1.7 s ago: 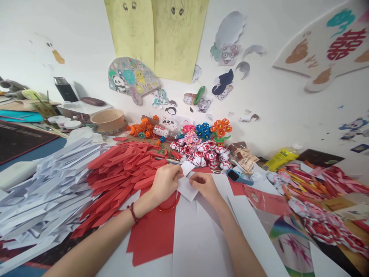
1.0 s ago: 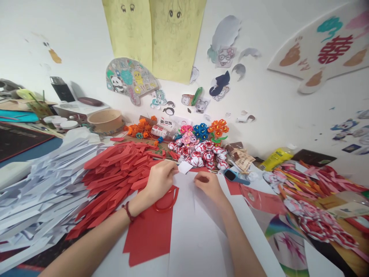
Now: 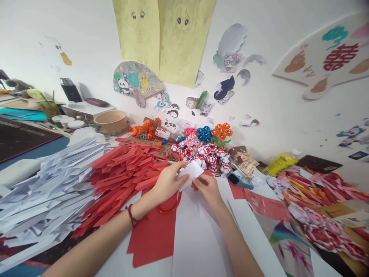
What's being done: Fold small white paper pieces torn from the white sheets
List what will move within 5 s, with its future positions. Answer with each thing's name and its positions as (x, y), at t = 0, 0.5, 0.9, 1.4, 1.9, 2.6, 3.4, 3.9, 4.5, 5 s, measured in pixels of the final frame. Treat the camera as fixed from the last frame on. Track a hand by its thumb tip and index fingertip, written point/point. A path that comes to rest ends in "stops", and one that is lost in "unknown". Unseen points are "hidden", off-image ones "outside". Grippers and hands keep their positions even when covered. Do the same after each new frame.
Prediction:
small white paper square: (191, 172) (192, 174) (191, 180) (189, 188) (188, 186) (190, 178) (195, 179) (193, 181) (193, 184) (192, 188)
left hand: (188, 175)/(189, 166) (193, 183)/(193, 164) (185, 170)/(189, 164) (190, 174)/(191, 172) (190, 177)/(190, 174) (186, 170)/(184, 164) (195, 186)/(199, 170) (190, 177)/(190, 176) (190, 176)/(189, 180) (190, 179)/(189, 184)
right hand: (193, 178)/(193, 185) (194, 178)/(194, 183) (198, 176)/(195, 174) (196, 179)/(193, 177) (195, 179)/(193, 178) (195, 183)/(193, 186) (194, 182)/(195, 187) (197, 181)/(194, 177) (200, 174)/(201, 182) (194, 178)/(196, 182)

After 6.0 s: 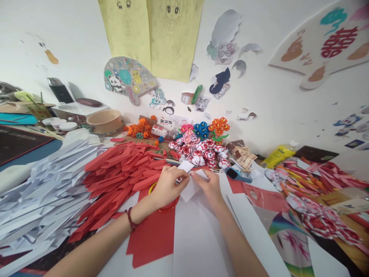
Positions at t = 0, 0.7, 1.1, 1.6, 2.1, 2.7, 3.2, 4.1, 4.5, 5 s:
small white paper square: (192, 185) (196, 181) (194, 183) (192, 186) (191, 188) (192, 186) (205, 181) (190, 191) stops
left hand: (188, 178)/(189, 182) (188, 178)/(188, 183) (188, 178)/(188, 183) (187, 178)/(187, 183) (188, 178)/(188, 183) (185, 181)/(186, 186) (185, 175)/(186, 181) (186, 174)/(182, 183) (188, 176)/(181, 185) (187, 175)/(179, 185)
right hand: (194, 173)/(195, 179) (207, 166)/(201, 176) (204, 167)/(199, 175) (199, 170)/(194, 174) (195, 172)/(192, 178) (197, 173)/(195, 176) (217, 167)/(215, 166) (191, 180)/(189, 183) (190, 181)/(192, 187) (193, 183)/(194, 187)

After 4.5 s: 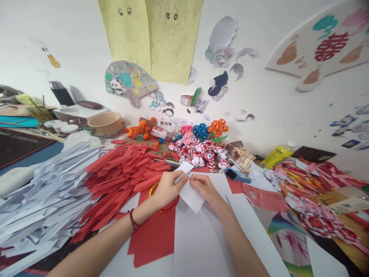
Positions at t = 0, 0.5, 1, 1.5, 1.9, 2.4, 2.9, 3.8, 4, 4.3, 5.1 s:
small white paper square: (192, 194) (191, 192) (189, 189) (185, 184) (185, 178) (183, 177) (188, 171) (189, 171) (189, 172) (191, 171) (194, 165)
left hand: (188, 177)/(181, 186) (187, 175)/(179, 185) (185, 172)/(178, 183) (181, 167)/(179, 176) (176, 162)/(174, 173) (176, 163)/(178, 166) (178, 166)/(178, 167) (190, 179)/(187, 162) (190, 179)/(188, 164) (188, 177)/(188, 165) (190, 178)/(192, 165)
right hand: (190, 182)/(192, 187) (192, 184)/(194, 188) (194, 184)/(196, 189) (196, 185)/(198, 189) (199, 185)/(200, 190) (183, 196)/(182, 191) (192, 176)/(189, 183) (194, 172)/(192, 181) (192, 174)/(192, 182) (192, 175)/(191, 182) (199, 170)/(196, 178)

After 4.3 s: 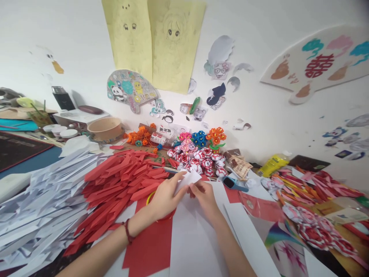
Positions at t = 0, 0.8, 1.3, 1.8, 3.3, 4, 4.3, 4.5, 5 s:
small white paper square: (189, 180) (192, 174) (193, 180) (192, 185) (184, 210) stops
left hand: (186, 186)/(187, 174) (188, 188)/(191, 174) (183, 182)/(189, 174) (188, 184)/(189, 186) (185, 188)/(187, 190) (186, 187)/(188, 189) stops
right hand: (190, 184)/(189, 191) (197, 180)/(194, 187) (195, 181)/(193, 186) (202, 177)/(199, 176) (189, 189)/(188, 194) (190, 187)/(189, 192) (189, 187)/(189, 192) (189, 187)/(189, 193) (190, 185)/(189, 189)

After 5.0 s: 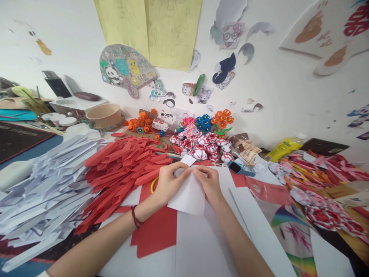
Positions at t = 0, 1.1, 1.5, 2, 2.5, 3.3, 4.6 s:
small white paper square: (189, 194) (192, 188) (193, 187) (193, 180) (188, 174) (190, 176) (193, 169)
left hand: (190, 169)/(190, 172) (187, 167)/(187, 169) (187, 167)/(187, 168) (187, 166)/(187, 169) (182, 162)/(180, 169) (180, 163)/(177, 172) (183, 162)/(182, 167)
right hand: (194, 170)/(193, 174) (197, 168)/(196, 170) (198, 167)/(197, 170) (201, 165)/(201, 159) (197, 166)/(196, 164) (197, 166)/(196, 169) (202, 163)/(201, 160)

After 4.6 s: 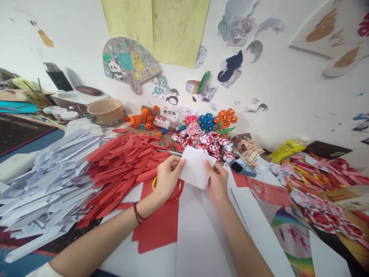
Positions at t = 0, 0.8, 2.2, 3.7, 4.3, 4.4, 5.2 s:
small white paper square: (196, 167) (200, 163) (195, 191) (195, 188) (195, 188) (196, 187) (191, 181)
left hand: (186, 160)/(184, 165) (184, 170)/(193, 148) (195, 175)/(194, 177) (194, 171)/(192, 171) (192, 169)/(191, 170) (192, 169)/(191, 169) (196, 169)/(194, 172)
right hand: (205, 162)/(204, 158) (209, 161)/(208, 156) (197, 174)/(195, 179) (197, 170)/(194, 170) (198, 168)/(196, 170) stops

